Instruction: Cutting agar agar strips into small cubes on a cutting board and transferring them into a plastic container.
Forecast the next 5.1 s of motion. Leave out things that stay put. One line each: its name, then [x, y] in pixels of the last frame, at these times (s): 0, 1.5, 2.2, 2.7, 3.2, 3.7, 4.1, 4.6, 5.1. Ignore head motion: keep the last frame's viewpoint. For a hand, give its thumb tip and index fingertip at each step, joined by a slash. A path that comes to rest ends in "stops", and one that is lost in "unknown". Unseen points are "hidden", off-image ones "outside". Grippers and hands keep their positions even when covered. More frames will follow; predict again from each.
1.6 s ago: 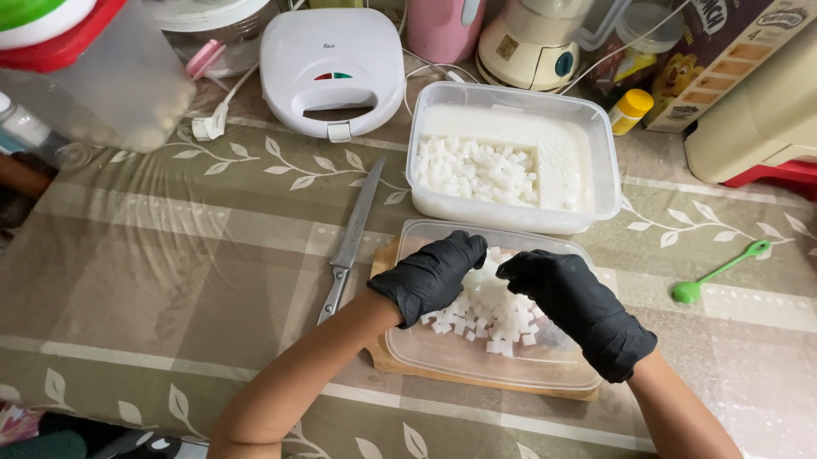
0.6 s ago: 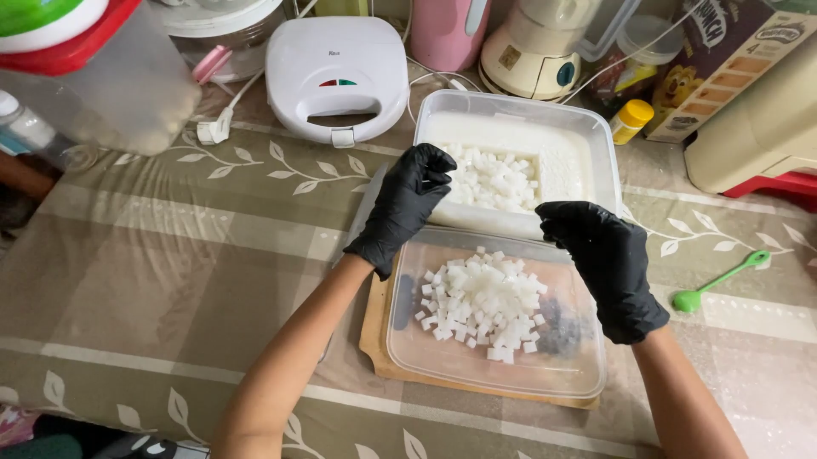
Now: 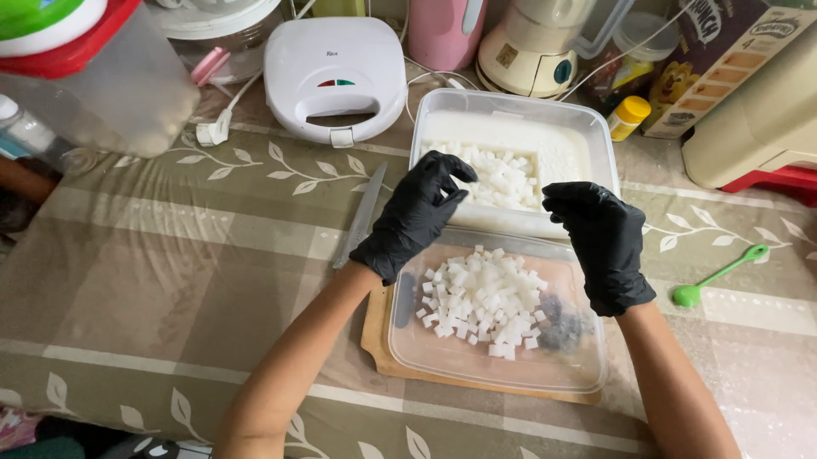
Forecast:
small white agar cube: hidden hidden hidden [475, 232] [459, 195] hidden hidden hidden hidden
left hand: [463, 189]/[470, 172] [474, 255]/[482, 224] [476, 253]/[476, 221] [478, 237]/[480, 200] [460, 210]/[463, 177] [469, 289]/[484, 245] [471, 286]/[476, 265] [481, 254]/[483, 248] [466, 189]/[466, 178]
right hand: [550, 206]/[549, 192] [503, 256]/[493, 252] [506, 255]/[505, 253] [519, 268]/[519, 261] [517, 279]/[509, 269] [484, 297]/[474, 287] [492, 287]/[489, 281] [531, 209]/[538, 199] [539, 199]/[541, 188]

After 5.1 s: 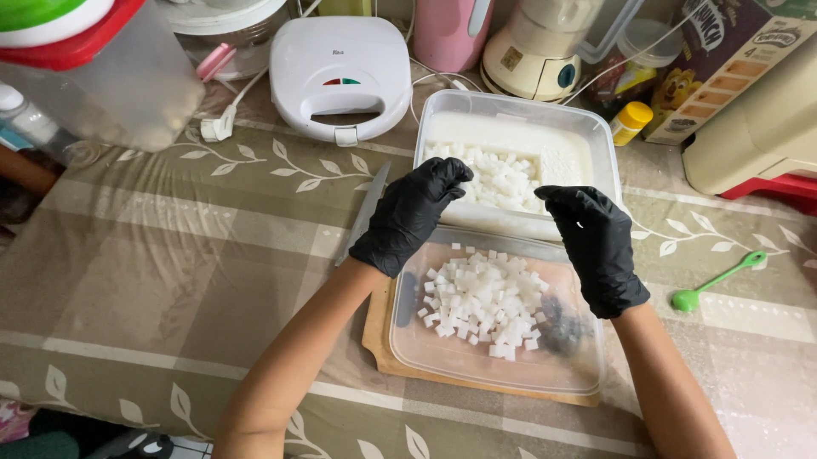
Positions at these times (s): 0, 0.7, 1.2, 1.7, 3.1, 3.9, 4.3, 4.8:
left hand: [469, 189]/[469, 178] [463, 248]/[468, 218] [469, 240]/[461, 230] [459, 247]/[469, 222] [483, 264]/[491, 231] [485, 291]/[495, 264] [477, 284]/[490, 269] [473, 248]/[484, 230]
right hand: [541, 200]/[544, 189] [469, 251]/[457, 245] [481, 259]/[477, 237] [481, 264]/[475, 245] [516, 248]/[512, 224] [479, 294]/[483, 275] [487, 291]/[488, 281] [485, 292]/[482, 282]

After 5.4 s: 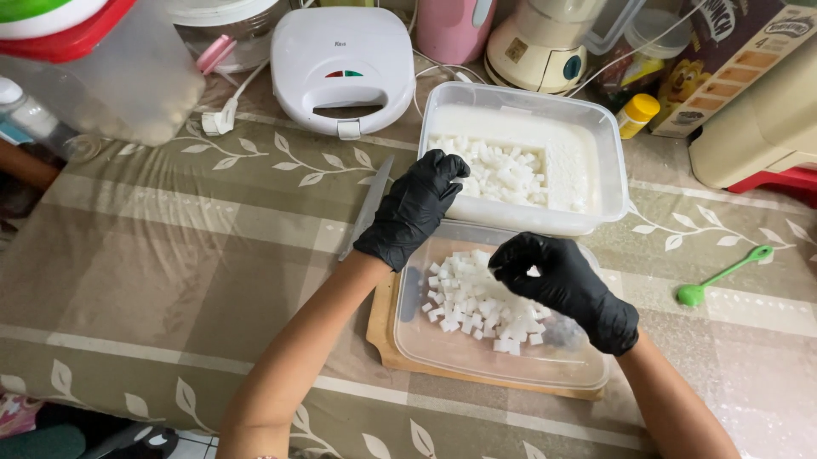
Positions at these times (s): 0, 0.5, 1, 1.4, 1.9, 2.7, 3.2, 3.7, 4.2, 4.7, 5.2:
small white agar cube: [493, 272] [531, 221] hidden hidden hidden hidden hidden hidden hidden hidden hidden
small white agar cube: hidden hidden hidden hidden [492, 261] [540, 208] hidden hidden hidden hidden hidden
left hand: [463, 187]/[463, 171] [475, 194]/[475, 176] [481, 266]/[488, 240] [493, 268]/[498, 244] [492, 261]/[497, 240] [482, 198]/[480, 181] [460, 179]/[465, 167] [472, 189]/[473, 171] [477, 256]/[480, 231] [485, 266]/[491, 239] [491, 254]/[499, 228]
right hand: [493, 284]/[494, 266] [540, 223]/[542, 212] [529, 224]/[526, 201] [497, 297]/[494, 274] [494, 284]/[495, 274] [539, 216]/[541, 199] [545, 180]/[542, 150] [516, 191]/[514, 164] [529, 168]/[521, 148] [508, 296]/[506, 270] [508, 282]/[510, 271]

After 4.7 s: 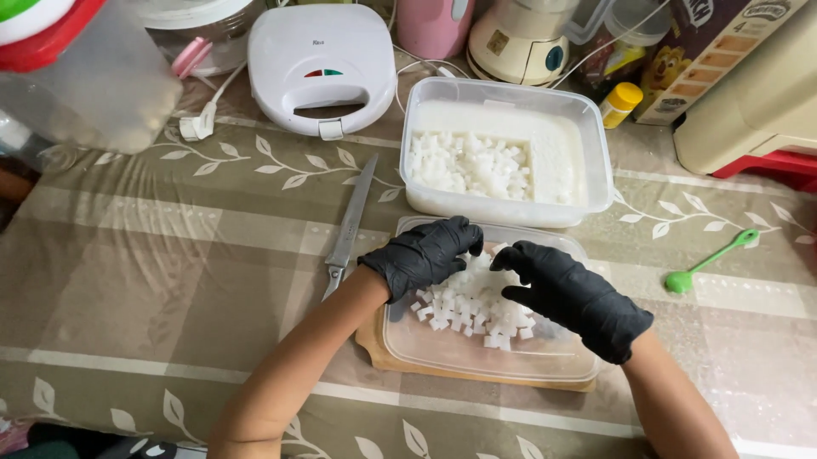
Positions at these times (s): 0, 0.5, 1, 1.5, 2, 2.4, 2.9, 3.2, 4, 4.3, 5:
small white agar cube: hidden hidden [454, 179] [468, 199] hidden hidden hidden hidden hidden hidden hidden
small white agar cube: hidden hidden hidden hidden hidden hidden [460, 185] [445, 168] hidden hidden hidden
left hand: [474, 263]/[479, 235] [480, 250]/[486, 224] [454, 184]/[456, 172] [472, 208]/[471, 195] [486, 261]/[492, 241] [487, 259]/[494, 238] [464, 192]/[468, 172] [447, 172]/[450, 157] [459, 255]/[463, 228] [450, 268]/[457, 252] [454, 272]/[455, 255]
right hand: [497, 292]/[495, 266] [498, 278]/[499, 267] [513, 253]/[511, 242] [540, 190]/[534, 168] [516, 276]/[515, 254] [509, 279]/[516, 264] [515, 261]/[515, 251] [527, 213]/[529, 193] [500, 267]/[487, 249] [486, 276]/[480, 264] [502, 244]/[499, 227]

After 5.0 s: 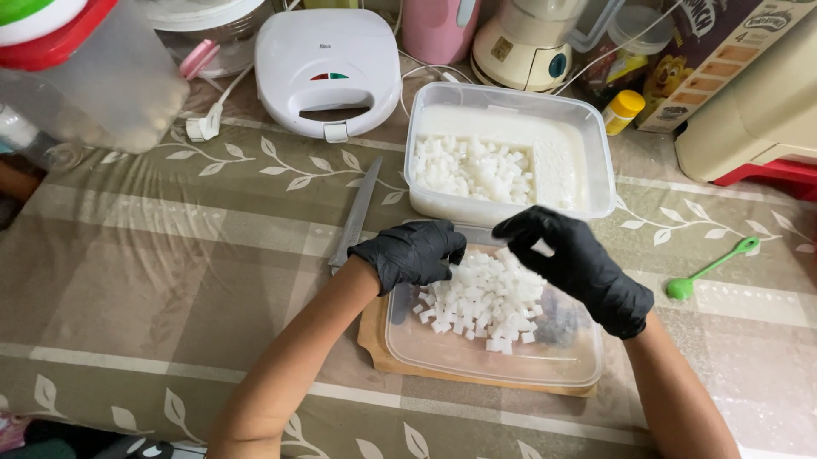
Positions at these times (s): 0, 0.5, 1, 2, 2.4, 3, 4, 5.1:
left hand: [453, 275]/[454, 258] [460, 269]/[456, 255] [466, 234]/[463, 220] [457, 255]/[462, 232] [453, 262]/[459, 248] [453, 259]/[459, 248] [447, 181]/[447, 171] [444, 263]/[448, 254]
right hand: [501, 247]/[498, 231] [527, 200]/[523, 181] [489, 274]/[475, 261] [518, 219]/[520, 210] [532, 201]/[523, 185] [481, 259]/[474, 254] [513, 225]/[512, 213] [537, 282]/[527, 259]

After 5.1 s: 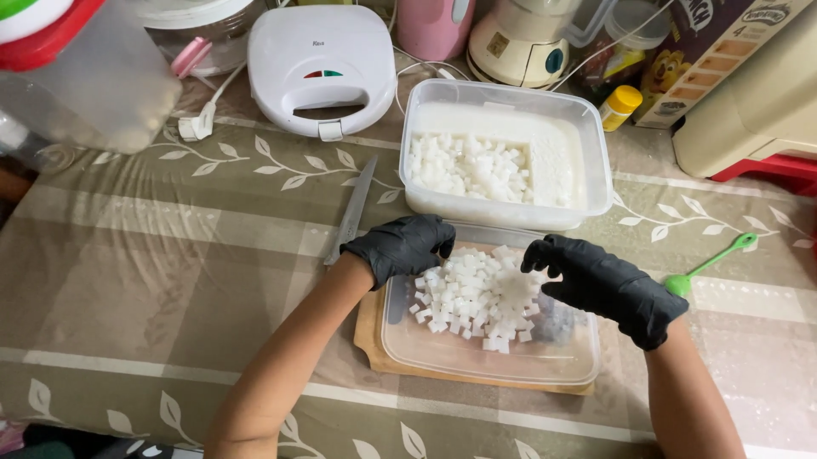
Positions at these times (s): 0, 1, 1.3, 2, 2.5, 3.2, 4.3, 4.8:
left hand: [442, 262]/[446, 254] [453, 188]/[454, 177] [448, 184]/[455, 163] [432, 259]/[445, 224] [439, 259]/[440, 253] [457, 241]/[461, 204] [418, 281]/[436, 246] [436, 290]/[443, 263]
right hand: [535, 281]/[525, 258] [527, 266]/[522, 250] [528, 229]/[534, 212] [500, 247]/[491, 232] [483, 261]/[477, 252] [515, 212]/[516, 199] [535, 279]/[518, 267] [511, 293]/[496, 270]

